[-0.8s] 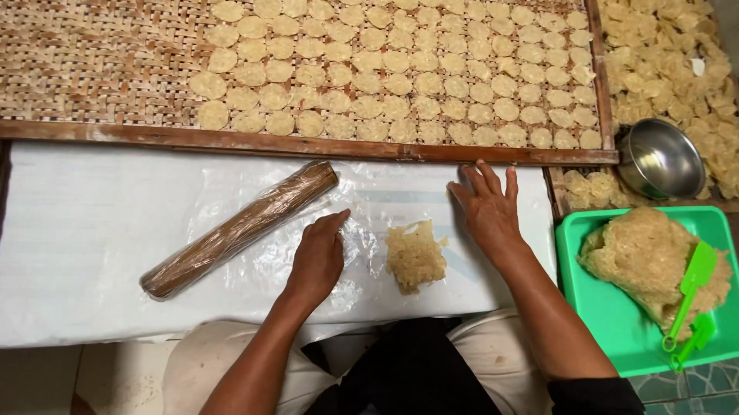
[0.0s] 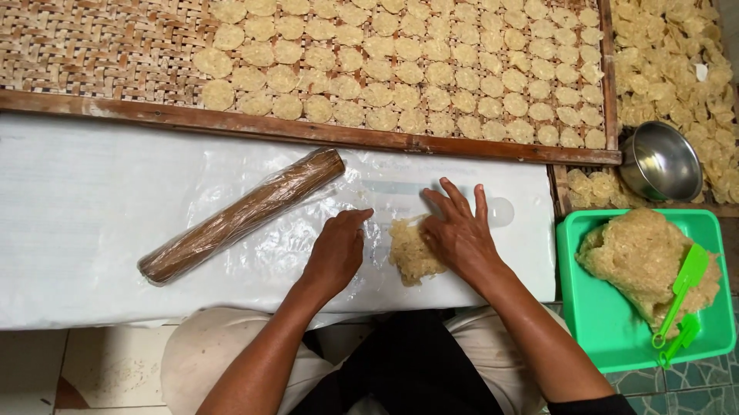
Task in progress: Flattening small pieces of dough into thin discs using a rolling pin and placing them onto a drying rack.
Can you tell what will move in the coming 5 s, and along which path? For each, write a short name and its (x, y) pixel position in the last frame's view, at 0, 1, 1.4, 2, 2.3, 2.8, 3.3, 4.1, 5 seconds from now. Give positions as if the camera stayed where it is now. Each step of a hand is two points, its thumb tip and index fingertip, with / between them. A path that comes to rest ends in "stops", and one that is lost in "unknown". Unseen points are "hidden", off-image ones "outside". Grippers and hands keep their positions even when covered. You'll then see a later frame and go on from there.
plastic-wrapped wooden rolling pin: (242, 216) (257, 221) (422, 238) (420, 245) (422, 236) (431, 216) (435, 212) (421, 142) (428, 144)
small scrap of dough: hidden (495, 184) (482, 205) (466, 229) (460, 212) (470, 172) (481, 160) hidden hidden
left hand: (357, 235)/(372, 215) (263, 243)/(261, 201) (415, 256)/(419, 218) (408, 252)/(418, 218) (407, 249)/(417, 205) (418, 192)/(422, 159) (420, 187)/(421, 150) (385, 196)/(346, 181) (388, 199)/(352, 185)
right hand: (426, 237)/(427, 231) (495, 230)/(494, 187) (473, 269)/(461, 229) (456, 280)/(468, 228) (460, 239)/(461, 216) (469, 200)/(470, 172) (471, 199)/(476, 163) (463, 262)/(435, 245) (466, 248)/(447, 254)

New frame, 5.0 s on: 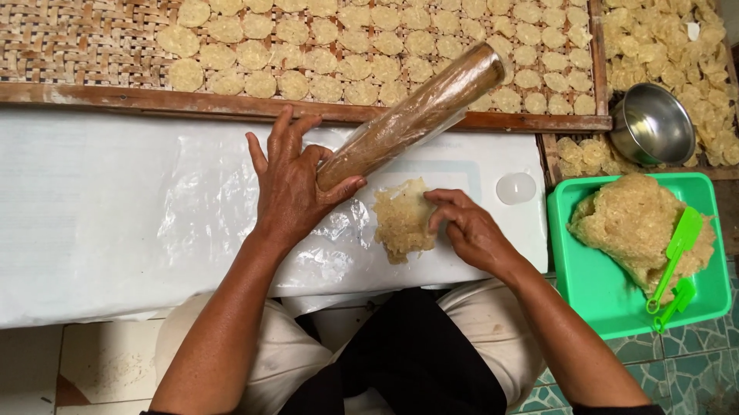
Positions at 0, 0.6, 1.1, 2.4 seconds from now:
plastic-wrapped wooden rolling pin: (404, 122) (408, 214) (408, 208) (419, 199)
left hand: (366, 183)/(330, 171) (389, 218)/(371, 188) (392, 203)/(398, 156) (395, 165)/(393, 128)
right hand: (455, 229)/(435, 236) (435, 238)/(442, 206) (448, 199)/(448, 173) (453, 166)/(458, 136)

